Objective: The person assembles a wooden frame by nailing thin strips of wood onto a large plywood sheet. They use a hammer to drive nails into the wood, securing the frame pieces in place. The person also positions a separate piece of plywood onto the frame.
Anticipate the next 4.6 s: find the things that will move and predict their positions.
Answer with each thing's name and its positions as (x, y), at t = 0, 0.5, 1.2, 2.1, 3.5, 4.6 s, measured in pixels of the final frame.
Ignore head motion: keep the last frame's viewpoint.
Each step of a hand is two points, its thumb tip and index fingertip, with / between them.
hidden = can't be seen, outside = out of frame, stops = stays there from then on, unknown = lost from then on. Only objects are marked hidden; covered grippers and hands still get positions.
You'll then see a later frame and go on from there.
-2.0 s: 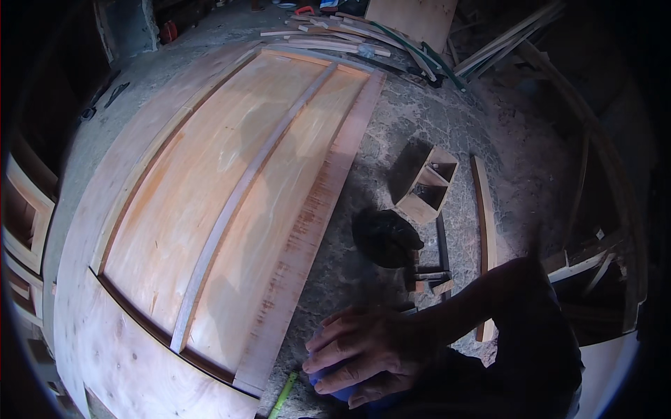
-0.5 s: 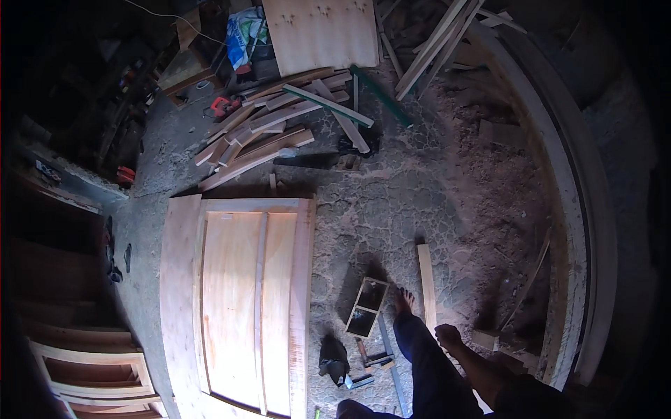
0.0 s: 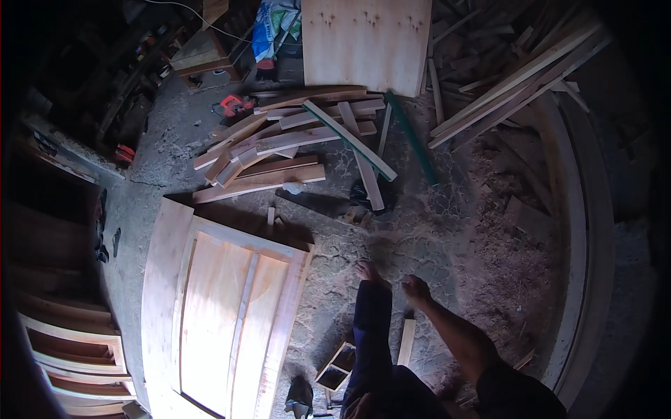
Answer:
black plastic bag: (363, 195) (363, 195) (363, 195) (368, 196) outside outside
pale wooden plank: (360, 155) (363, 155) (391, 146) (391, 146) hidden hidden
short green-edged wood strip: (385, 129) (385, 129) (379, 159) (397, 153) hidden hidden
left hand: (355, 387)/(351, 372) (360, 218)/(354, 210) (355, 217)/(348, 210) (387, 319)/(373, 307) outside outside
right hand: (402, 283)/(404, 280) (367, 193)/(379, 173) (378, 195)/(388, 193) (378, 198)/(382, 199) outside outside

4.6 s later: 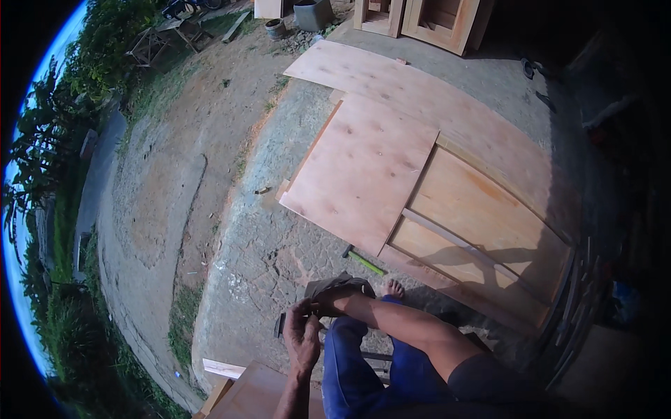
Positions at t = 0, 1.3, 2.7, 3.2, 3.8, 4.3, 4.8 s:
black plastic bag: (335, 293) (270, 258) stops
left hand: (314, 318)/(309, 301) (278, 213)/(275, 205) (289, 199)/(283, 190) (286, 197)/(283, 190) (282, 195)/(281, 188) (284, 197)/(278, 191) (298, 201)/(291, 198)
right hand: (312, 316)/(312, 308) (385, 243)/(387, 234) (381, 258)/(397, 242) stops

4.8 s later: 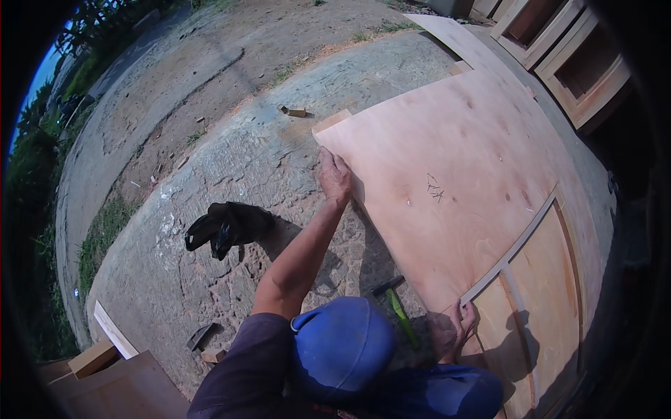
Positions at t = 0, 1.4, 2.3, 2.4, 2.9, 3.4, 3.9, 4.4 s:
left hand: (334, 156)/(321, 148) (349, 119)/(356, 103) (364, 132)/(368, 111) (371, 149)/(378, 129) (417, 230)/(420, 224) (417, 284)/(423, 271) (418, 300)/(427, 294) (425, 306)/(436, 297)
right hand: (429, 320)/(455, 302) (422, 322)/(448, 302) (423, 321)/(443, 303) (425, 321)/(443, 304) (444, 306)/(458, 292) (437, 203)/(433, 202) (449, 278)/(450, 277) (436, 309)/(436, 309)

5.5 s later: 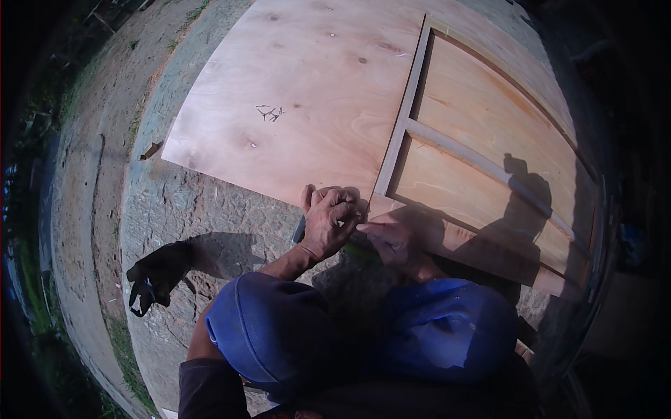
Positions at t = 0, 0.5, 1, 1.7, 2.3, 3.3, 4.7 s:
hammer with green handle: (354, 248) (335, 254) (392, 226) (384, 228) (381, 220) (372, 231) (471, 115)
left hand: (356, 220)/(354, 215) (352, 219)/(351, 213) (352, 219)/(351, 214) (352, 220)/(351, 213) (343, 215)/(345, 207) (342, 217)/(343, 210) (267, 106)/(267, 102)
right hand: (371, 236)/(360, 231) (348, 272)/(337, 253) (407, 262)/(404, 236) (401, 259)/(393, 231) (406, 261)/(399, 234) (403, 249)/(396, 228) (467, 129)/(477, 115)

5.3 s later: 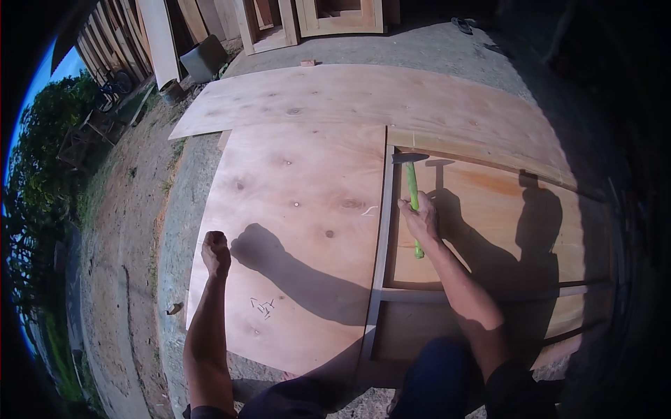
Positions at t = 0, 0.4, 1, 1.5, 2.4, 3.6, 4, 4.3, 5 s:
hammer with green handle: (413, 189) (402, 135) (400, 134) (396, 135) (390, 133) (400, 126) (405, 130) (395, 134) (396, 113)
small plywood sheet: (288, 241) (314, 243) (318, 243) (316, 246) (304, 246) (288, 233) stops
left hand: (221, 237)/(223, 238) (224, 194)/(224, 192) (234, 156)/(234, 154) (232, 155)/(233, 154) (229, 147)/(229, 147) (378, 129)/(378, 128) (381, 130)/(379, 129) (382, 131)/(380, 130) (378, 128)/(377, 120)
right hand: (401, 203)/(409, 199) (390, 150)/(396, 139) (397, 150)/(394, 135) (394, 152)/(389, 137) (386, 148)/(385, 133) (388, 141)/(394, 126) (400, 139)/(406, 126) (403, 155)/(405, 131) (402, 146)/(406, 116)

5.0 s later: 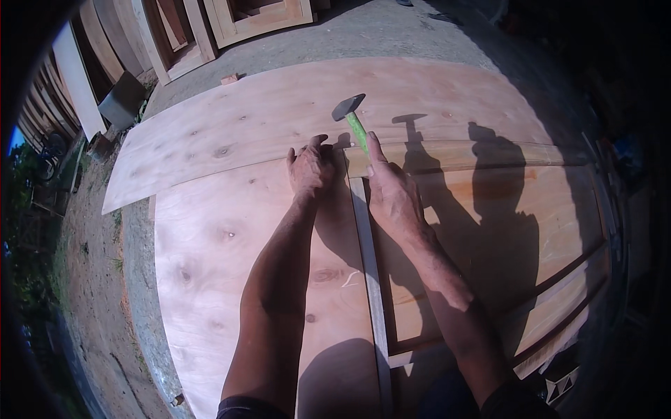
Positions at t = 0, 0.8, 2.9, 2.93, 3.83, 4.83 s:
hammer with green handle: (359, 134) (348, 172) (391, 323) stops
left hand: (332, 150)/(329, 139) (322, 172)/(318, 146) (375, 349)/(376, 347) (374, 346)/(375, 344) (367, 313)/(365, 306) (366, 314)/(363, 305)
right hand: (374, 178)/(374, 137) (366, 217)/(358, 172) (386, 349)/(384, 341) (387, 348)/(385, 337) (409, 353)/(411, 331) (409, 354)/(408, 337)

